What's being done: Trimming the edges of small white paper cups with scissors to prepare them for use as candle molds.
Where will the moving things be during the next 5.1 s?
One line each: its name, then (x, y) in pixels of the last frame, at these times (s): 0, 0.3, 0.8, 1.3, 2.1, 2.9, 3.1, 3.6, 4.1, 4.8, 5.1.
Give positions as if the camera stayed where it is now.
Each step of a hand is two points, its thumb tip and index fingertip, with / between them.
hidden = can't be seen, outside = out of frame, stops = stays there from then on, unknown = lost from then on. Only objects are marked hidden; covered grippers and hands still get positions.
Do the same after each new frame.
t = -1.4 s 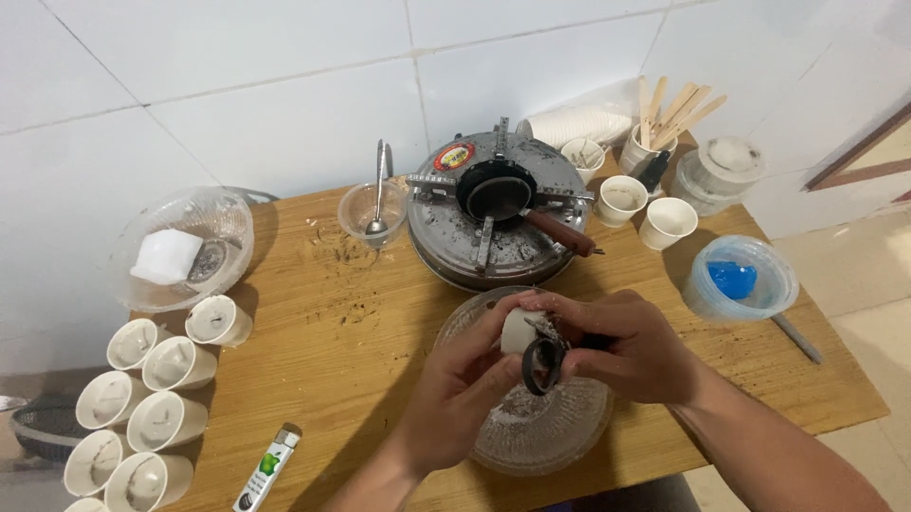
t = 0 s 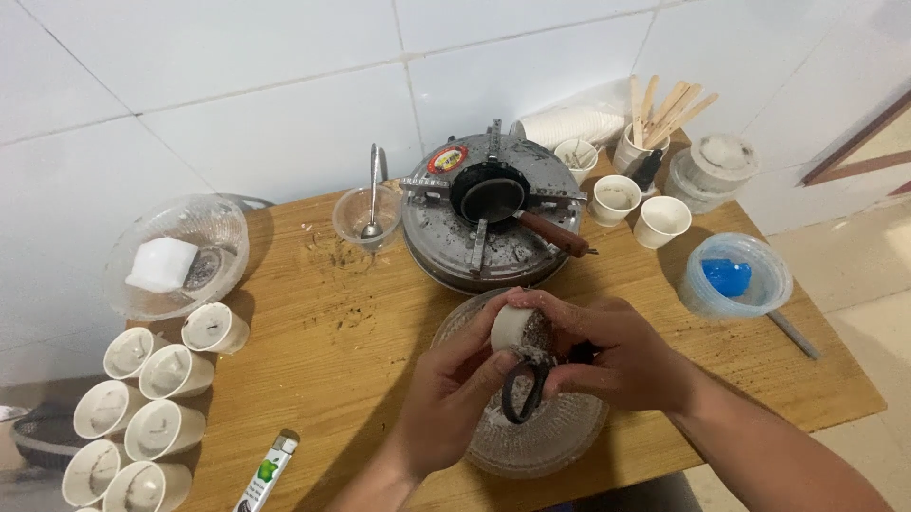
left hand: (511, 357)/(516, 295) (514, 360)/(518, 296) (500, 341)/(517, 288) (505, 351)/(507, 286) (507, 351)/(506, 291) (502, 354)/(504, 285) (504, 351)/(506, 279) (496, 342)/(505, 284) (515, 359)/(515, 296) (524, 360)/(534, 300) (521, 356)/(531, 298)
right hand: (544, 389)/(513, 295) (546, 380)/(516, 300) (544, 380)/(521, 281) (548, 395)/(517, 282) (538, 386)/(511, 287) (539, 382)/(513, 282) (536, 384)/(520, 271) (544, 388)/(518, 276) (562, 398)/(515, 286) (557, 390)/(519, 299) (549, 383)/(509, 300)

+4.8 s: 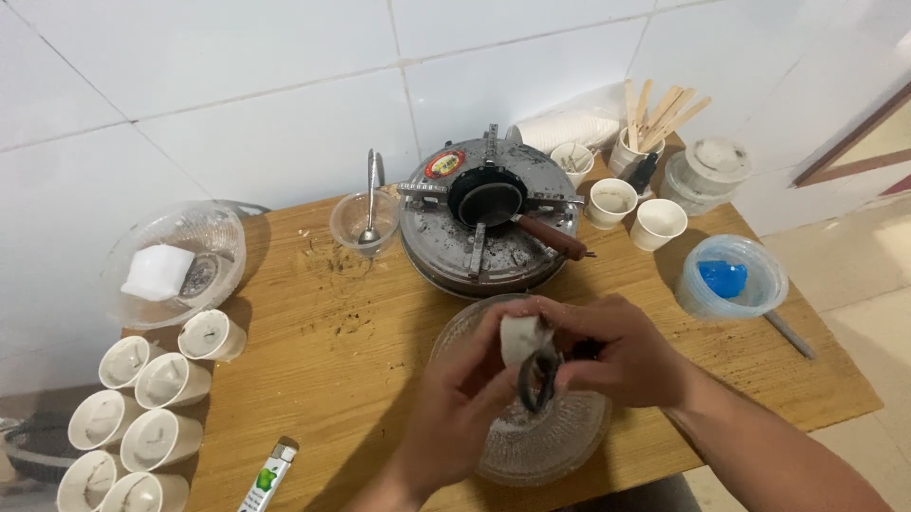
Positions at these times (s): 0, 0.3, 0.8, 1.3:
left hand: (526, 365)/(535, 304) (523, 361)/(531, 303) (510, 358)/(512, 293) (519, 365)/(516, 296)
right hand: (558, 394)/(519, 304) (551, 387)/(510, 305) (546, 395)/(512, 285) (550, 388)/(520, 297)

